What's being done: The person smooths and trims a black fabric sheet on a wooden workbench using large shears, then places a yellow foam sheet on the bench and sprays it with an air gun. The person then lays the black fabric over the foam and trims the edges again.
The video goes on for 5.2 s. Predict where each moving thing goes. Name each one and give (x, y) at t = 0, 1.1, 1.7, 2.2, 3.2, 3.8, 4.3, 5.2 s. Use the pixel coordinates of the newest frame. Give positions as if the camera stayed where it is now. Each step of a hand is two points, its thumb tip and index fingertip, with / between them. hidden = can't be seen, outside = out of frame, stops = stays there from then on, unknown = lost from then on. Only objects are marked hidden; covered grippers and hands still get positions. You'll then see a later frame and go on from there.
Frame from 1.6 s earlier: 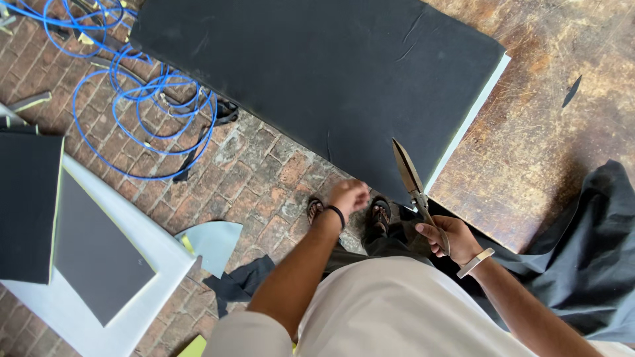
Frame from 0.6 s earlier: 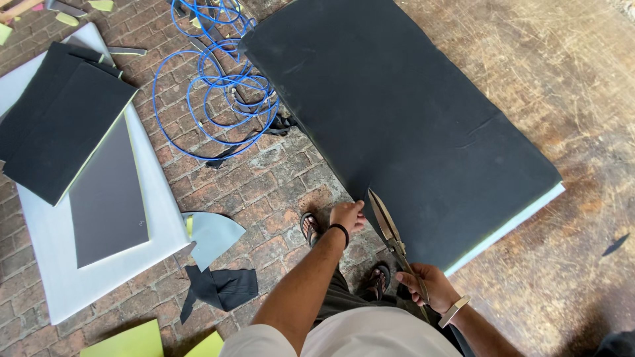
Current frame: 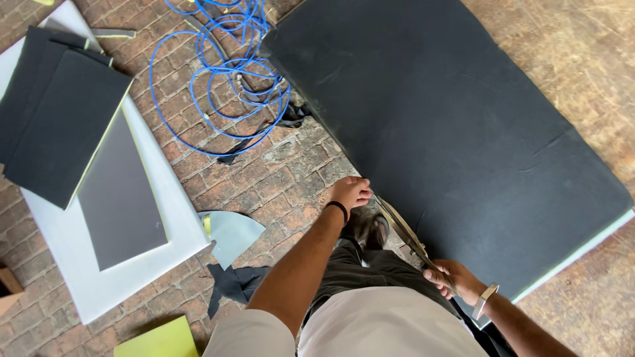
large metal shears: (413, 241) (395, 227) (364, 158) (283, 56) outside outside outside hidden
black fabric-covered foam panel: (446, 139) (446, 139) (446, 139) (446, 139) (446, 139) (406, 34) (432, 92) (241, 243)
thin black fabric strip: (371, 193) (364, 197) (348, 155) (300, 115) (234, 59) hidden hidden hidden
left hand: (367, 181)/(366, 183) (366, 198)/(365, 199) (362, 199)/(359, 198) (322, 199)/(312, 204) (228, 62)/(227, 65) (252, 14)/(248, 7) outside/(295, 8) (277, 141)/(281, 147)
right hand: (425, 270)/(430, 279) (400, 253)/(409, 261) (365, 176)/(377, 188) (279, 68)/(296, 80) outside/(263, 1) outside (312, 70)/(352, 47) (185, 223)/(213, 232)

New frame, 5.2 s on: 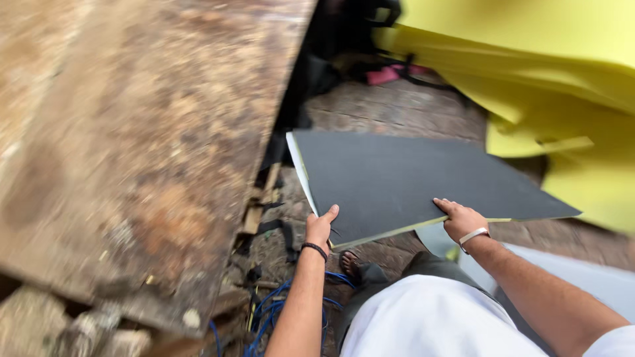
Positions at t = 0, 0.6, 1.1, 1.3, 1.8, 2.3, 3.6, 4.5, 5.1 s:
black fabric-covered foam panel: (422, 183) (520, 352) outside outside outside outside outside hidden hidden
yellow foam sheet with gray backing: outside outside outside outside outside outside outside outside (561, 198)
left hand: (335, 209)/(336, 208) (489, 278)/(481, 276) (471, 349)/(454, 340) (461, 340)/(448, 337) (407, 314)/(405, 313) (393, 315)/(389, 314) (537, 356)/outside (589, 305)/(593, 296) (515, 275)/(509, 261)
right hand: (451, 221)/(435, 199) outside outside outside outside outside outside outside (558, 156)/(555, 150)

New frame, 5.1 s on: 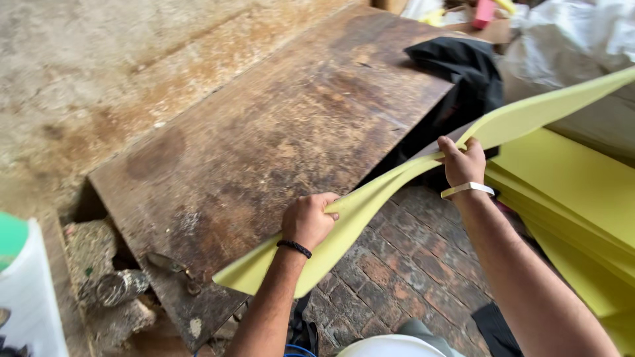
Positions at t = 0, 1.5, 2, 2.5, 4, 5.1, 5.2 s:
yellow foam sheet with gray backing: (422, 169) (320, 100) (316, 104) (310, 114) (319, 113) (290, 126) (290, 126)
left hand: (339, 213)/(340, 199) (297, 199)/(276, 183) (307, 194)/(279, 172) (297, 205)/(292, 178) (283, 224)/(270, 207) (226, 250)/(222, 249) (204, 259)/(198, 260)
right hand: (442, 138)/(450, 140) (320, 147)/(315, 133) (322, 150)/(317, 132) (356, 159)/(333, 146) (349, 161)/(338, 141) (258, 211)/(243, 187) (256, 210)/(240, 187)

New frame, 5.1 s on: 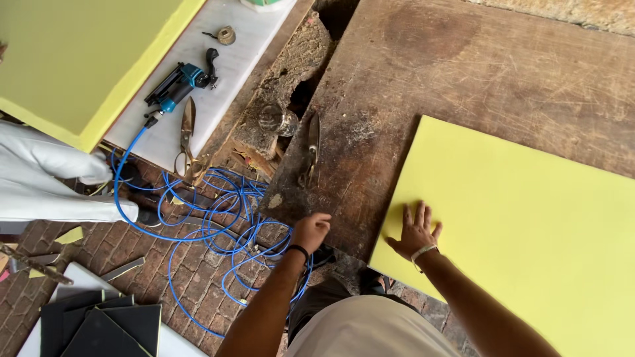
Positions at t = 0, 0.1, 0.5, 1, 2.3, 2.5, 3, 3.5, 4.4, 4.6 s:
metal spray gun with cup: (278, 121) (278, 121) (261, 126) (261, 119) (551, 235) (601, 243) (518, 192) (494, 112) outside outside
blue air hose: (233, 233) (233, 233) (233, 233) (233, 233) (399, 305) (402, 304) (397, 303) (402, 262) (567, 342) (589, 346)
left hand: (327, 226)/(329, 218) (313, 207)/(311, 199) (276, 143)/(238, 115) (277, 132)/(260, 105) (377, 326)/(371, 318) (366, 300)/(353, 292) (363, 273)/(357, 266) (361, 246)/(353, 243) (564, 348)/(546, 324) (571, 355)/(545, 333)
right hand: (384, 238)/(406, 203) (384, 235)/(405, 199) (383, 240)/(401, 203) (389, 250)/(406, 216) (493, 247)/(527, 241) (542, 257)/(572, 245) (485, 219)/(502, 209) (466, 144)/(474, 137) outside outside

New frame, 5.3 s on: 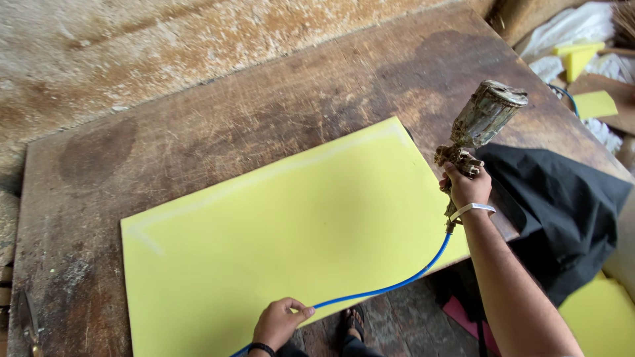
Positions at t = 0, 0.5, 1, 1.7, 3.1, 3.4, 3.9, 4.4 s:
metal spray gun with cup: (469, 139) (497, 223) (404, 265) (200, 345) (273, 270) (324, 264) (386, 231) (429, 207)
blue air hose: (382, 291) (398, 346) outside outside outside outside outside outside
left hand: (312, 311)/(302, 315) (317, 325)/(305, 318) (268, 343)/(257, 329) outside outside outside outside/(252, 352) (310, 355)/(296, 352)
right hand: (448, 164)/(453, 161) (475, 242)/(482, 236) (391, 294)/(395, 286) outside (270, 312)/(283, 282) (325, 308)/(334, 293) (376, 269)/(392, 250) (417, 245)/(434, 222)

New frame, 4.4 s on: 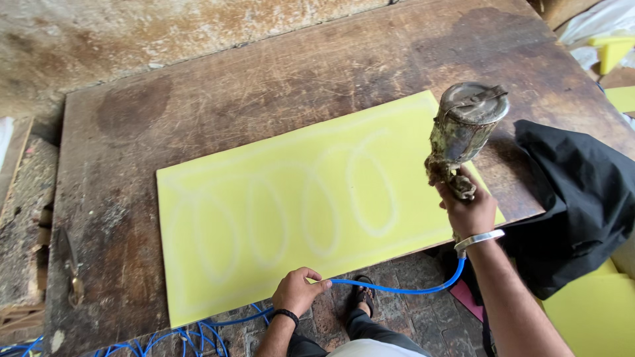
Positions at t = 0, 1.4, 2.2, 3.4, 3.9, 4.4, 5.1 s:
metal spray gun with cup: (454, 151) (317, 214) (475, 154) (417, 121) (452, 173) (367, 201) (125, 248)
blue air hose: (402, 291) (323, 328) (387, 313) (360, 292) (372, 328) outside outside
left hand: (330, 287)/(317, 285) (297, 316)/(284, 301) (305, 314)/(303, 299) (286, 316)/(283, 304) (294, 321)/(289, 302) (240, 342)/(241, 317) outside/(124, 325)
right hand: (440, 187)/(458, 167) (328, 250)/(326, 235) (449, 184)/(456, 179) (399, 155)/(408, 147) (432, 208)/(440, 200) (349, 242)/(361, 218) (114, 295)/(136, 262)

